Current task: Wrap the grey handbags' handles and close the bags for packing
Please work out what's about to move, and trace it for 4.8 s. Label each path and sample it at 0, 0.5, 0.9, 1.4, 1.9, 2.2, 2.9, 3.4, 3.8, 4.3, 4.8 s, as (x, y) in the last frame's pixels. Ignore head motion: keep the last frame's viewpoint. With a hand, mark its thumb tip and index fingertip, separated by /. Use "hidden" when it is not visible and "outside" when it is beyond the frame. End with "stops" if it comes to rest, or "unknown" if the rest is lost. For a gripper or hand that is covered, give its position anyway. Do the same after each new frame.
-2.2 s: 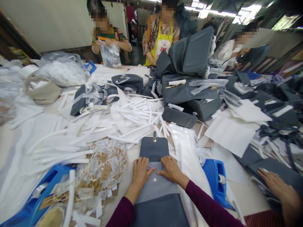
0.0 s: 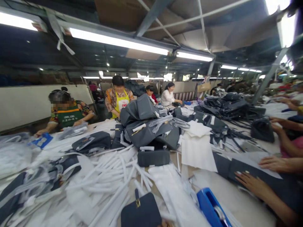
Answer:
white foam tube: (178, 161) (178, 161) (166, 186) outside outside hidden hidden hidden hidden hidden hidden

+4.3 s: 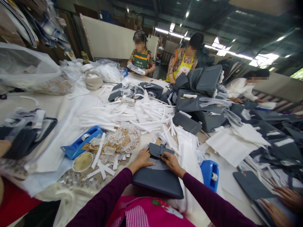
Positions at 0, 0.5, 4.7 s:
left hand: (155, 167)/(156, 152) (152, 165)/(149, 150) (130, 171)/(132, 175)
right hand: (164, 159)/(162, 159) (162, 161)/(162, 163) (151, 169)/(150, 171)

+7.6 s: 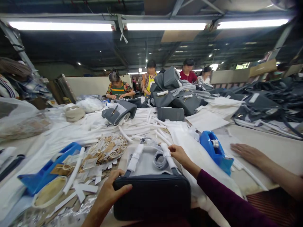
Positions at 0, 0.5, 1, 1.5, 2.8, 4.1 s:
grey handbag: (152, 186) (153, 182) (152, 183) (151, 183) (151, 183) (144, 186)
left hand: (131, 185)/(126, 181) (131, 184)/(129, 180) (131, 184)/(128, 181) (132, 182)/(124, 182) (128, 189)/(126, 180) (126, 192)/(126, 183)
right hand: (171, 154)/(168, 152) (166, 149)/(166, 152) (157, 152)/(154, 146) (144, 195)/(145, 184) (176, 191)/(173, 165) unknown

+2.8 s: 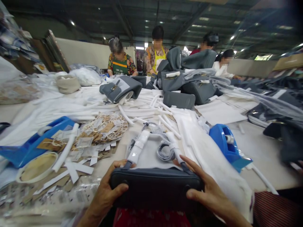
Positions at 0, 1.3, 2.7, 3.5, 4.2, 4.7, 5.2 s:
grey handbag: (156, 177) (149, 180) (155, 177) (155, 177) (159, 170) (161, 161) (161, 160)
thin white wrapping strip: hidden hidden hidden hidden hidden (161, 123) (168, 127)
left hand: (128, 182)/(125, 168) (125, 183)/(126, 171) (133, 156)/(128, 149) (135, 138)/(135, 132) (151, 124)/(150, 125) (147, 125)/(150, 123) (148, 126)/(149, 128)

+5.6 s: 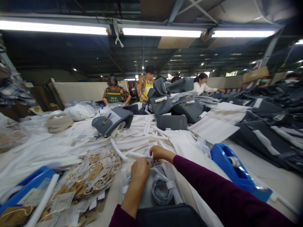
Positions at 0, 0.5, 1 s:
thin white wrapping strip: (151, 158) (155, 146) (155, 144)
right hand: (155, 160)/(150, 158) (156, 140)/(156, 139) (153, 133)/(155, 133)

